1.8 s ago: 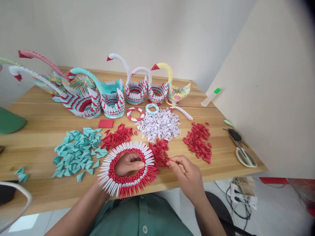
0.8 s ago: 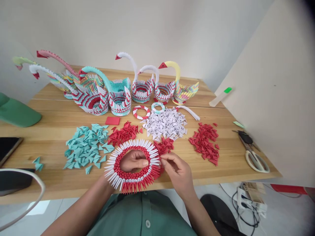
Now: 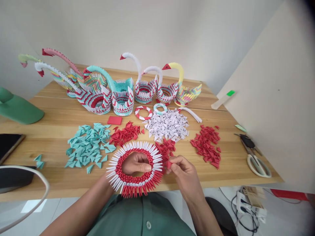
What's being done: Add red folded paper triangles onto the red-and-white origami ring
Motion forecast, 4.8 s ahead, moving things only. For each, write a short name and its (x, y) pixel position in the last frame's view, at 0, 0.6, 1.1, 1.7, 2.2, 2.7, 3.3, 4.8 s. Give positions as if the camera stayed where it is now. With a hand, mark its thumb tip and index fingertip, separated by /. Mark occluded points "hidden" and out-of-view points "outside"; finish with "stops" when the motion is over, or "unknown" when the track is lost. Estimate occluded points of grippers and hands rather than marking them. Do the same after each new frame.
red-and-white origami ring: (135, 168) (136, 168) (136, 168) (137, 167) (136, 169) (135, 166) (137, 166) (133, 161)
red folded paper triangle: (168, 164) (163, 170) (163, 169) (165, 167) (163, 171) (161, 169) hidden hidden
left hand: (151, 168)/(149, 172) (152, 169)/(154, 172) (154, 171)/(153, 172) (155, 169)/(151, 169) (156, 169)/(149, 170) (154, 165)/(149, 167) (156, 166)/(154, 166) (154, 157)/(146, 162)
right hand: (171, 163)/(169, 164) (166, 169)/(165, 169) (164, 168)/(164, 168) (168, 167)/(168, 167) (165, 171)/(165, 170) (160, 169)/(162, 168) (162, 165)/(159, 169) (183, 159)/(178, 155)

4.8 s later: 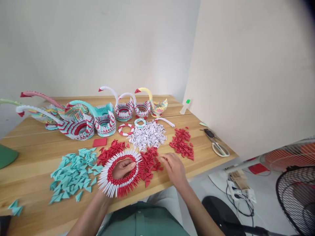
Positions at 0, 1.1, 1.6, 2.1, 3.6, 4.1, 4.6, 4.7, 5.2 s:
red-and-white origami ring: (121, 172) (122, 175) (122, 176) (123, 177) (125, 178) (125, 179) (125, 180) (125, 180) (122, 175)
red folded paper triangle: (159, 158) (162, 158) (151, 162) (147, 167) (147, 169) (148, 169) (146, 172) hidden hidden
right hand: (161, 159)/(158, 157) (164, 155)/(163, 156) (153, 160)/(153, 162) (148, 165)/(148, 166) (147, 168)/(147, 168) (148, 167)/(150, 168) (145, 170)/(148, 171) (145, 173)/(146, 167) (146, 156)/(143, 154)

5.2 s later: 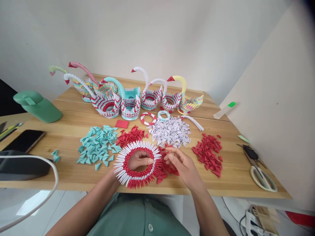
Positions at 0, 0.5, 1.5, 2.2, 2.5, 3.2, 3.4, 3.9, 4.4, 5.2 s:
red folded paper triangle: hidden hidden (181, 164) (179, 163) (171, 159) (170, 159) (172, 161) (171, 161) (166, 166) (164, 167)
right hand: (167, 154)/(164, 150) (159, 160)/(163, 167) (182, 164)/(178, 164) (180, 162)/(180, 166) (173, 161)/(170, 157) (173, 161)/(170, 154) (175, 160)/(173, 159) (174, 161)/(173, 161) (169, 165)/(169, 165) (165, 166)/(166, 166)

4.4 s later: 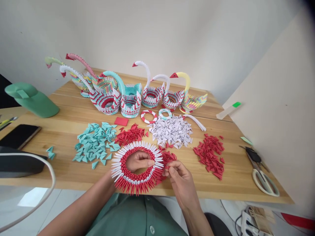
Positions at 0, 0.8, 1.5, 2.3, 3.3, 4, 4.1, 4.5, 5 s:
left hand: (156, 162)/(146, 167) (158, 166)/(150, 169) (158, 167)/(151, 168) (159, 172)/(151, 171) (158, 164)/(152, 165) stops
right hand: (170, 167)/(170, 167) (166, 168)/(166, 168) (165, 166)/(165, 165) (163, 170)/(163, 162) (170, 161)/(166, 161) (162, 162)/(162, 167) (169, 160)/(164, 164) (197, 175)/(192, 175) (177, 173)/(175, 171)

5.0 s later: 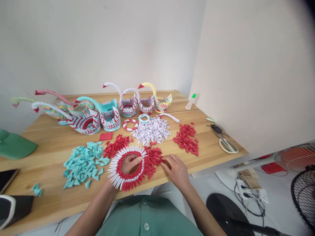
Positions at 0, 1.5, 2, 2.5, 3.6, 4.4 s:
red folded paper triangle: (162, 161) (155, 146) (152, 158) (149, 161) (151, 164) (149, 161)
right hand: (163, 163)/(162, 161) (156, 144)/(155, 145) (152, 157)/(154, 158) (148, 161)/(151, 160) (151, 163)/(153, 164) (149, 161)/(153, 159)

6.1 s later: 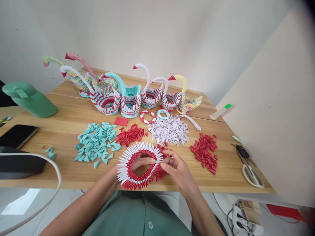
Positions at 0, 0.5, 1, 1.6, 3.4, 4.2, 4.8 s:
white folded paper triangle: hidden hidden hidden (173, 157) (173, 157) (181, 154) hidden
right hand: (161, 162)/(163, 153) (162, 160)/(160, 163) (160, 161)/(160, 166) (169, 165)/(164, 165) (184, 156)/(180, 155) (181, 156)/(181, 159) (177, 152)/(174, 150)

